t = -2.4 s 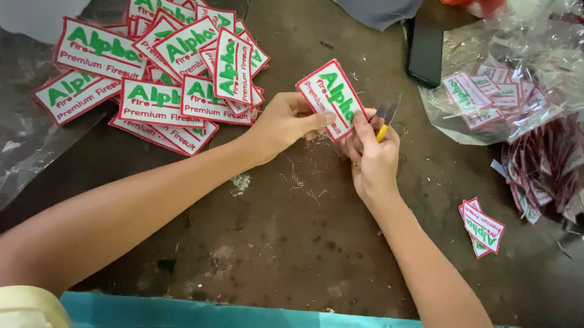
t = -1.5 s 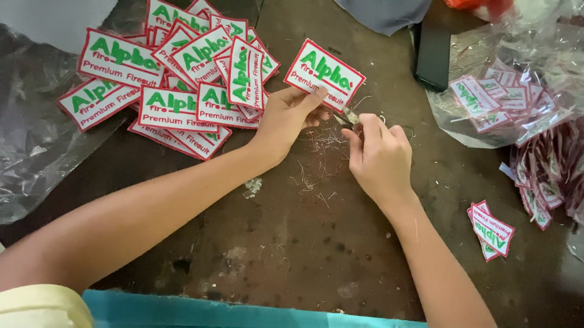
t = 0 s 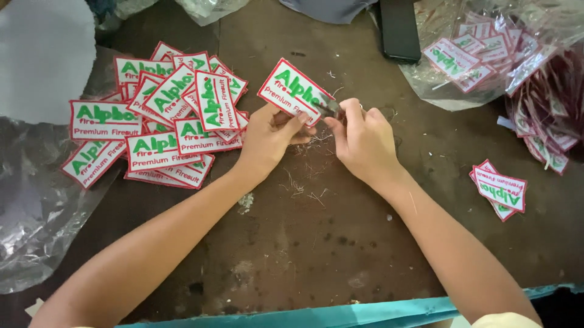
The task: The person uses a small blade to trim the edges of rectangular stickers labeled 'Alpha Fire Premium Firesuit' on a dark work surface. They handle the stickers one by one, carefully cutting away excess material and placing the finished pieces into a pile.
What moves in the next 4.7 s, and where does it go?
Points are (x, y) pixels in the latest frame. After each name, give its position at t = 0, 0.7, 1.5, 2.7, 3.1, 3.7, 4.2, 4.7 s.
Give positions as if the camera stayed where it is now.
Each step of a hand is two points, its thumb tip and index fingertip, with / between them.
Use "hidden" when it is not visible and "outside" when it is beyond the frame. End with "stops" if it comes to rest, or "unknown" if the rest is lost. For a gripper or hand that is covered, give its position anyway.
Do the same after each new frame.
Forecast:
small yellow-handled thread snips: (330, 108) (321, 126) (319, 124) (328, 116) (328, 112) (324, 117) (329, 115) (329, 114)
left hand: (306, 114)/(302, 104) (297, 108)/(296, 102) (297, 107)/(293, 96) (307, 118)/(296, 104) (306, 117)/(296, 104) (309, 120)/(296, 105) (306, 116)/(292, 104) (314, 126)/(301, 108)
right hand: (326, 121)/(341, 118) (323, 134)/(333, 127) (322, 137)/(333, 133) (324, 127)/(339, 122) (327, 126)/(342, 120) (327, 127)/(339, 127) (330, 128)/(344, 123) (330, 125)/(343, 123)

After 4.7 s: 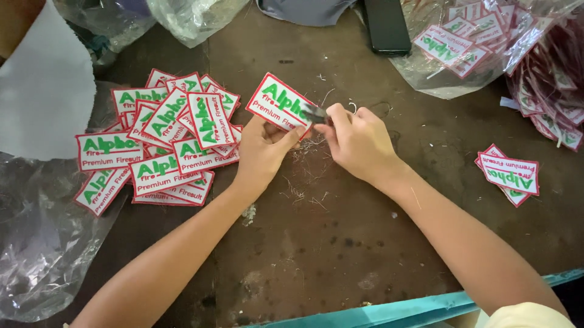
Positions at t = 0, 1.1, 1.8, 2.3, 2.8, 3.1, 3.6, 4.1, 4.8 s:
white Alpha patch with red border: (283, 106) (276, 106) (272, 104) (272, 103) (275, 98) (273, 99) (273, 101) (273, 101) (270, 106)
left hand: (304, 129)/(290, 113) (299, 124)/(286, 112) stops

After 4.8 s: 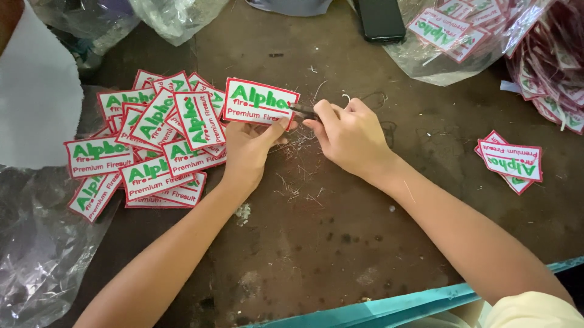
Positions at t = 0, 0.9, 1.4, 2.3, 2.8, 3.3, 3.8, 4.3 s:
white Alpha patch with red border: (261, 103) (264, 106) (261, 106) (260, 107) (270, 115) stops
small yellow-handled thread snips: (306, 111) (305, 113) (304, 115) (312, 112) (319, 120) (311, 120) stops
left hand: (287, 121)/(274, 106) (290, 122)/(275, 106) (288, 122)/(273, 107) (286, 120)/(270, 104) (289, 126)/(277, 119) (295, 127)/(285, 115) stops
right hand: (309, 122)/(323, 120) (309, 122)/(323, 122) (309, 125)/(323, 123) (304, 128)/(318, 112) (311, 126)/(316, 115) (306, 127)/(313, 119) stops

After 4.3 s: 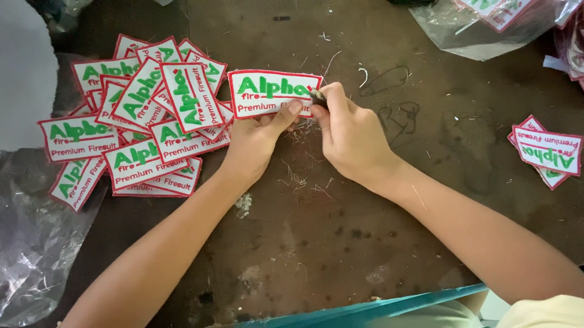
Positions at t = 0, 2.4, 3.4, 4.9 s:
white Alpha patch with red border: (275, 94) (278, 87) (305, 90) (305, 73)
small yellow-handled thread snips: (318, 97) hidden (359, 87) (312, 96)
left hand: (297, 104)/(287, 93) (303, 103)/(297, 106) (278, 94)/(290, 89) (287, 94)/(290, 98)
right hand: (313, 107)/(319, 100) (358, 265)/(348, 246) (330, 92)/(354, 72) (304, 105)/(323, 99)

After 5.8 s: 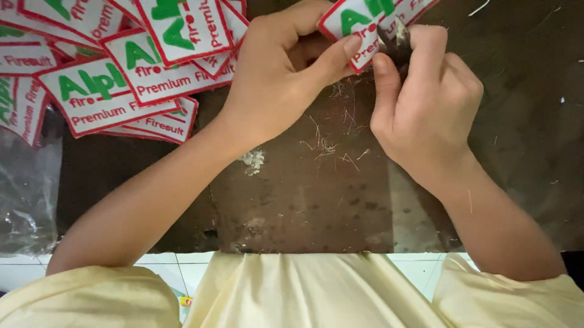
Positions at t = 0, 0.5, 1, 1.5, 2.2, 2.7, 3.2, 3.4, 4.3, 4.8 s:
white Alpha patch with red border: (379, 14) (376, 21) (378, 22) (379, 23) (377, 20) (380, 21) (375, 23) (369, 26) outside (201, 64)
small yellow-handled thread snips: (395, 43) (393, 48) (391, 50) (390, 53) (387, 55) (386, 57) (381, 60) (379, 60) (450, 11) outside
left hand: (357, 43)/(366, 32) (359, 48)/(368, 36) (357, 49)/(362, 32) (362, 55)/(357, 58) (359, 55)/(355, 53) (360, 61)/(356, 61) (361, 65)/(361, 59) (363, 65)/(361, 59) (336, 40)/outside (119, 89)/(87, 19)
right hand: (381, 56)/(405, 47) (384, 61)/(405, 46) (383, 64)/(405, 47) (380, 68)/(405, 49) (379, 69)/(403, 52) (376, 70)/(400, 57) (371, 77)/(390, 64) (372, 73)/(389, 70) (439, 48)/(447, 26) outside

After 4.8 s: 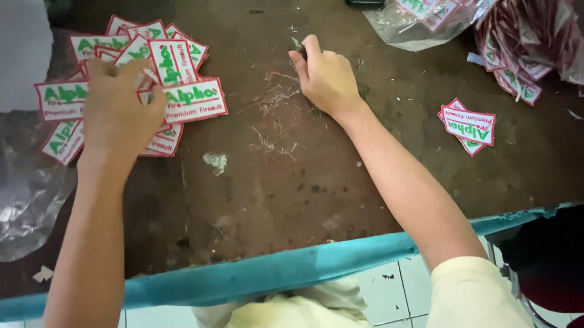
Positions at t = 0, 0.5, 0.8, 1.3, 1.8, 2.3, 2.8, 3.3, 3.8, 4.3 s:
small yellow-handled thread snips: (298, 47) (298, 53) (297, 53) (304, 52) (306, 46) (309, 45) (305, 69) (309, 75) (276, 80) (285, 73)
white Alpha patch with red border: (468, 125) (468, 125) (468, 125) (481, 129) (401, 105) (268, 96) (268, 90) (273, 84) (268, 80) (273, 91)
left hand: (160, 90)/(156, 67) (466, 127)/(473, 122) (455, 141)/(463, 118) (462, 146)/(472, 110) (397, 117)/(386, 120) (273, 99)/(279, 104) (262, 97)/(274, 96) (250, 91)/(270, 93) (257, 87)/(257, 73) (261, 98)/(267, 84)
right hand: (295, 56)/(310, 59) (291, 61)/(309, 59) (290, 62)/(308, 60) (296, 61)/(312, 59) (298, 54)/(315, 57) (301, 48)/(313, 52) (281, 77)/(292, 72) (288, 72)/(298, 80) (278, 91)/(284, 72) (285, 80)/(290, 69)

